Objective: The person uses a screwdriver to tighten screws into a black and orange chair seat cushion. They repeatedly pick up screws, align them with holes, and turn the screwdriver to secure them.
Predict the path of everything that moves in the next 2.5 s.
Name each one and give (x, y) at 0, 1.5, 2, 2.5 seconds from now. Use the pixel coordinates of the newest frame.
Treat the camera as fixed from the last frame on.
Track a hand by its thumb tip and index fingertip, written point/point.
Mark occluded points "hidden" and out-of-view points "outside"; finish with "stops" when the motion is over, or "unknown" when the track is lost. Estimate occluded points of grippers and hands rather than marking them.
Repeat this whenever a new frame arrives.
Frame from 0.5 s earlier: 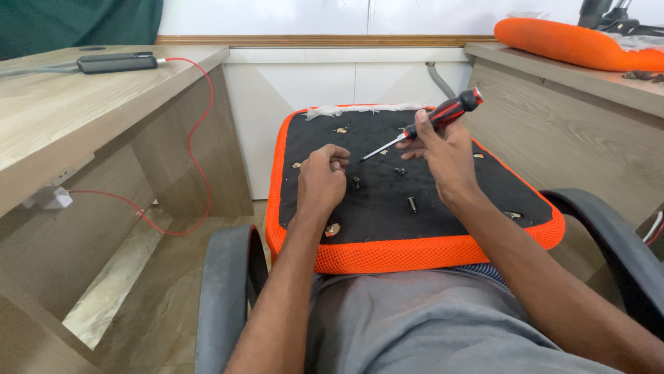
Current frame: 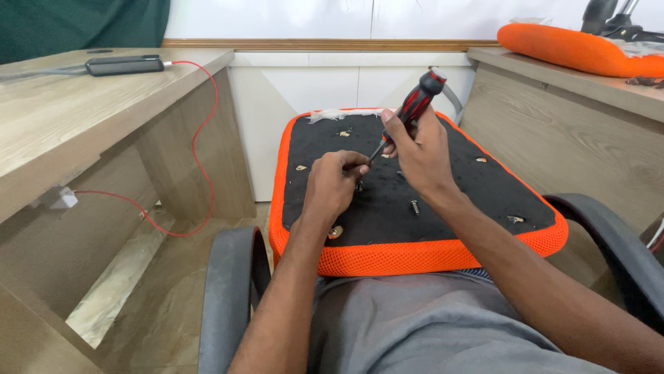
red and black screwdriver: (403, 119) (371, 113) stops
left hand: (365, 167)/(367, 159) (361, 168)/(363, 163) (369, 170)/(357, 171) (368, 170)/(360, 170)
right hand: (387, 114)/(393, 119) (367, 146)/(358, 142) (362, 152)/(361, 152) (363, 154)/(360, 151)

